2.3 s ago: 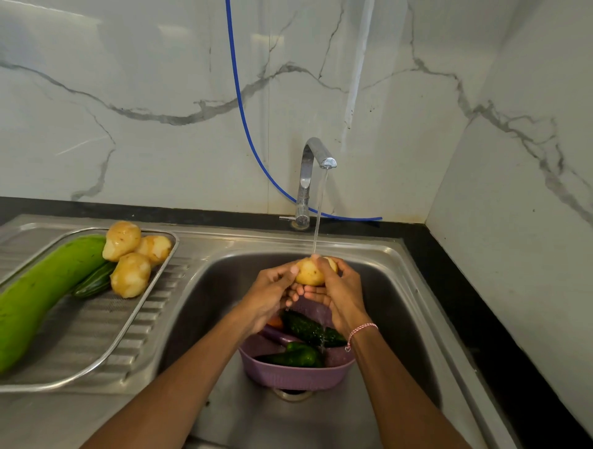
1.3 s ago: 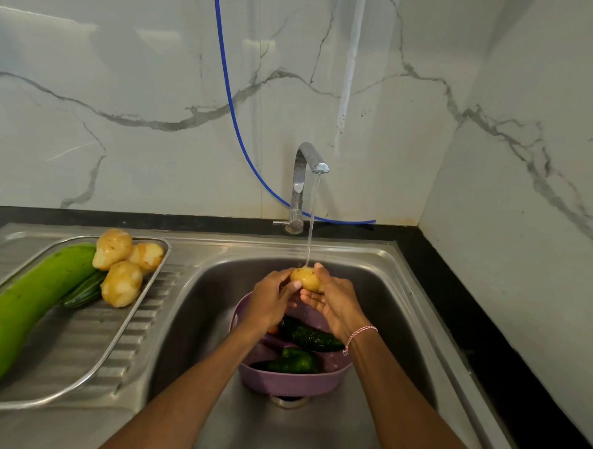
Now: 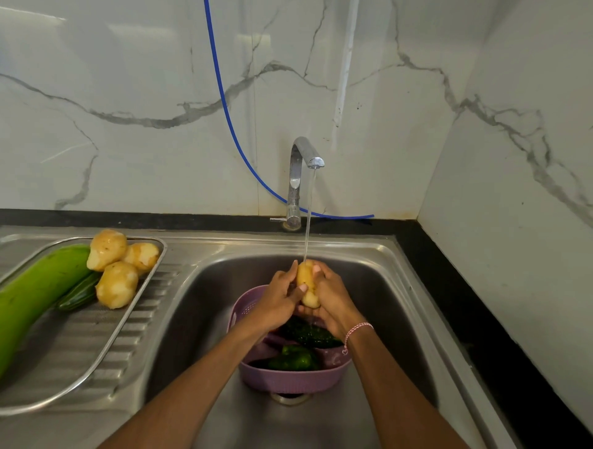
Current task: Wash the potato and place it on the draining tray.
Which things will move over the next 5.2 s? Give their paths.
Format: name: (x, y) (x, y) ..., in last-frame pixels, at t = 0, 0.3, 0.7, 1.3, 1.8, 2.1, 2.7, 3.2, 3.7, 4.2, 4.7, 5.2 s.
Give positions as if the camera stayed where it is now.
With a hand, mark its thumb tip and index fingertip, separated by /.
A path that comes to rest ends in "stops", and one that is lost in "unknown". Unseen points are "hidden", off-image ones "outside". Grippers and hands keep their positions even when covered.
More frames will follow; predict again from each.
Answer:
oblong yellow potato: (308, 282) (303, 279) (304, 282) (302, 280) (299, 283) (297, 299) (290, 287) (283, 251) (217, 249) (121, 248) stops
left hand: (305, 284)/(298, 258) (314, 301)/(312, 270) (312, 305)/(304, 269) (286, 272)/(298, 269) (286, 264)/(289, 277) (279, 275)/(283, 313) (267, 302)/(281, 293) (258, 283)/(265, 251) (213, 278)/(205, 243) (117, 270)/(102, 249) (116, 275)/(101, 239) (228, 277)/(238, 270)
right hand: (315, 266)/(301, 263) (288, 284)/(298, 268) (295, 266)/(300, 267) (294, 279)/(302, 270) (309, 275)/(302, 281) (297, 277)/(297, 296) (278, 306)/(281, 273) (260, 257)/(284, 231) (209, 240)/(231, 236) (116, 244)/(138, 227) (142, 253)/(157, 237) (255, 284)/(250, 281)

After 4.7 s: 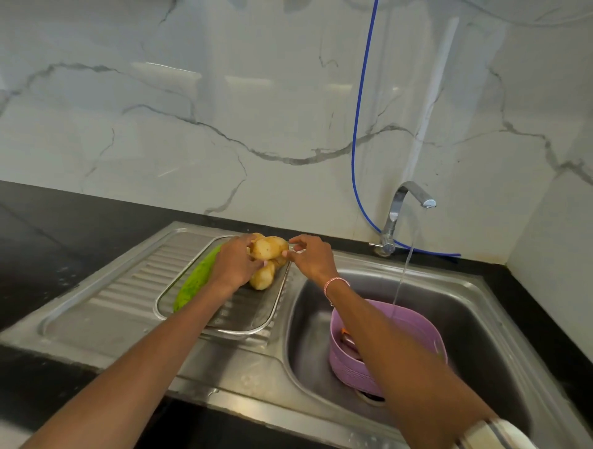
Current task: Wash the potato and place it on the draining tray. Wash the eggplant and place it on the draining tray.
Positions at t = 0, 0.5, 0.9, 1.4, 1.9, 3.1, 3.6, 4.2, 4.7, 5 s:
slender purple eggplant: (350, 343) (350, 343) (350, 343) (355, 350) (370, 337) (392, 294) (393, 301) (391, 311) (394, 321) (383, 309)
left hand: (267, 265)/(259, 238) (352, 279)/(357, 276) (363, 335)/(355, 324) (356, 333)/(352, 330) (375, 329)/(369, 322) (392, 290)/(393, 287) (391, 286)/(396, 285) (391, 291)/(400, 280) (407, 301)/(413, 303) (389, 293)/(397, 300)
right hand: (283, 253)/(290, 243) (360, 291)/(356, 289) (402, 335)/(396, 342) (400, 332)/(395, 336) (401, 322)/(397, 323) (400, 294)/(401, 290) (396, 294)/(386, 298) (396, 293)/(384, 289) (405, 278)/(391, 296) (399, 285)/(380, 296)

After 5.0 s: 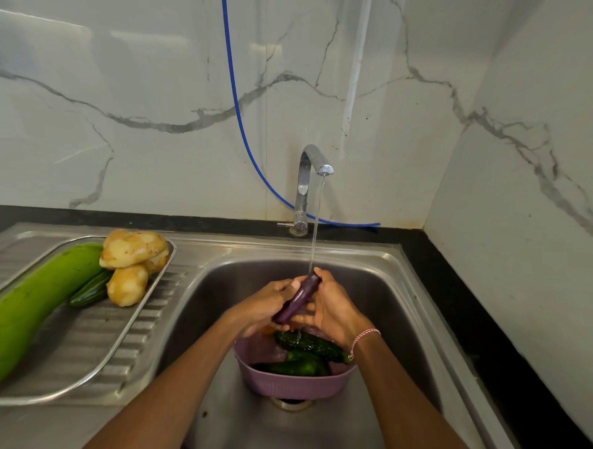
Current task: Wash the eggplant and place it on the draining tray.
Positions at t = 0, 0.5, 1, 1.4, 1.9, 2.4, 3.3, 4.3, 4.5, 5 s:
slender purple eggplant: (297, 299) (303, 297) (294, 286) (306, 297) (301, 295) (298, 295) (297, 283) (291, 286) (293, 296) (264, 275)
left hand: (299, 282)/(310, 287) (306, 284)/(312, 286) (284, 277)/(289, 269) (291, 284)/(300, 267) (303, 313)/(309, 296) (306, 296)/(312, 287) (301, 283)/(309, 277) (280, 272)/(271, 270) (279, 285)/(267, 275) (253, 305)/(244, 282)
right hand: (311, 270)/(292, 285) (327, 265)/(298, 283) (300, 294)/(303, 283) (297, 288)/(292, 277) (299, 287)/(301, 281) (299, 285)/(299, 280) (304, 279)/(298, 267) (302, 290)/(300, 286) (296, 307)/(306, 293) (273, 271)/(278, 255)

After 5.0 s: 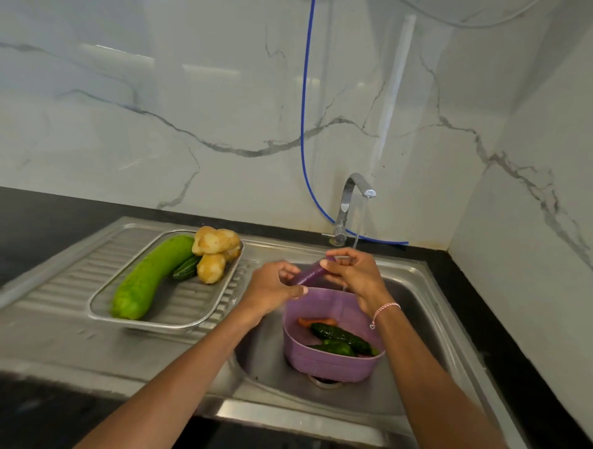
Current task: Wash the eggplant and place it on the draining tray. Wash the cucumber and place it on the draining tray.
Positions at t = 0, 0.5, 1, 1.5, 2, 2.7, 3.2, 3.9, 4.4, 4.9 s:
slender purple eggplant: (310, 272) (217, 266) (197, 300) (173, 307) stops
smooth dark green cucumber: (330, 349) (330, 349) (330, 349) (330, 349) (326, 346) (341, 283) (335, 285) (335, 284) (332, 295) (336, 279)
left hand: (305, 290)/(299, 273) (211, 284)/(202, 266) (204, 285)/(184, 293) (310, 300)/(314, 299) (320, 336)/(317, 335) (339, 289)/(337, 287) (331, 301)/(329, 295) (330, 277)/(324, 296) (340, 306)/(336, 304) (330, 268)/(329, 286)
right hand: (322, 266)/(326, 255) (223, 255)/(224, 246) (230, 268)/(222, 266) (344, 311)/(339, 315) (324, 341)/(338, 345) (344, 280)/(342, 273) (328, 281)/(337, 284) (335, 270)/(333, 273) (348, 270)/(345, 278) (339, 263)/(337, 273)

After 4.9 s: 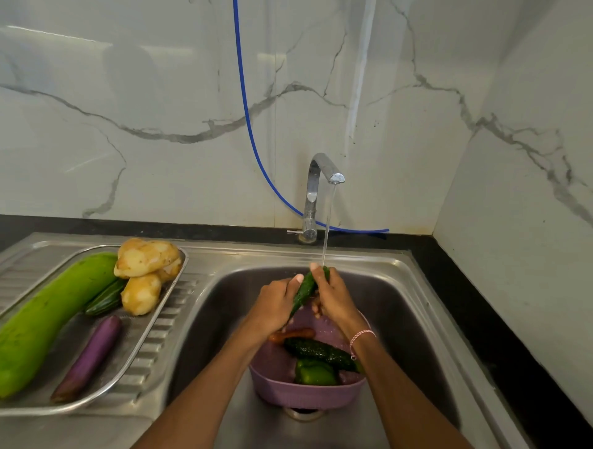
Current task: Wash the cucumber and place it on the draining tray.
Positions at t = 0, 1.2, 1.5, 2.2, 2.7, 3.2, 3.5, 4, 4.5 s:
smooth dark green cucumber: (307, 290) (318, 283) (323, 286) (328, 285) (326, 275) (319, 271) (329, 283) (324, 268) (309, 282)
left hand: (300, 274)/(301, 296) (309, 279)/(307, 290) (318, 299)/(315, 289) (326, 306)/(315, 297) (315, 294)/(323, 321) (312, 294)/(317, 314) (313, 288)/(323, 317) (316, 288)/(320, 323) (295, 290)/(281, 267)
right hand: (310, 266)/(310, 278) (311, 268)/(310, 280) (341, 264)/(324, 284) (341, 261)/(327, 274) (307, 272)/(310, 280) (303, 281)/(308, 270) (336, 264)/(316, 282) (312, 273)/(314, 271) (319, 280)/(314, 283)

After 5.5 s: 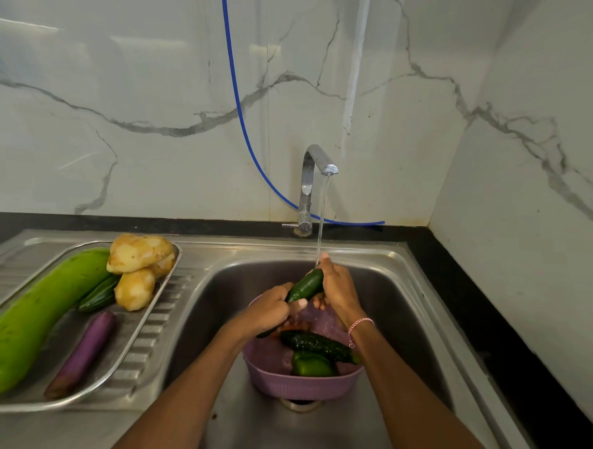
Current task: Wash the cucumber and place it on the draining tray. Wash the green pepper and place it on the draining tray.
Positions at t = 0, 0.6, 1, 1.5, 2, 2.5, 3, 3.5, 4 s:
smooth dark green cucumber: (295, 298) (290, 298) (290, 305) (292, 309) (292, 295) (289, 284) (175, 278) (71, 319) (61, 320)
left hand: (307, 300)/(302, 301) (299, 292)/(303, 292) (306, 292)/(303, 300) (283, 288)/(273, 318) (254, 297)/(256, 287) (285, 335)/(276, 311) (153, 310)/(151, 277) (49, 354)/(23, 346) (70, 333)/(46, 336)
right hand: (324, 255)/(312, 276) (317, 263)/(309, 264) (325, 254)/(310, 269) (303, 289)/(310, 300) (309, 310)/(316, 285) (289, 257)/(334, 210) (207, 253)/(216, 242) (81, 308)/(83, 281) (151, 296)/(125, 291)

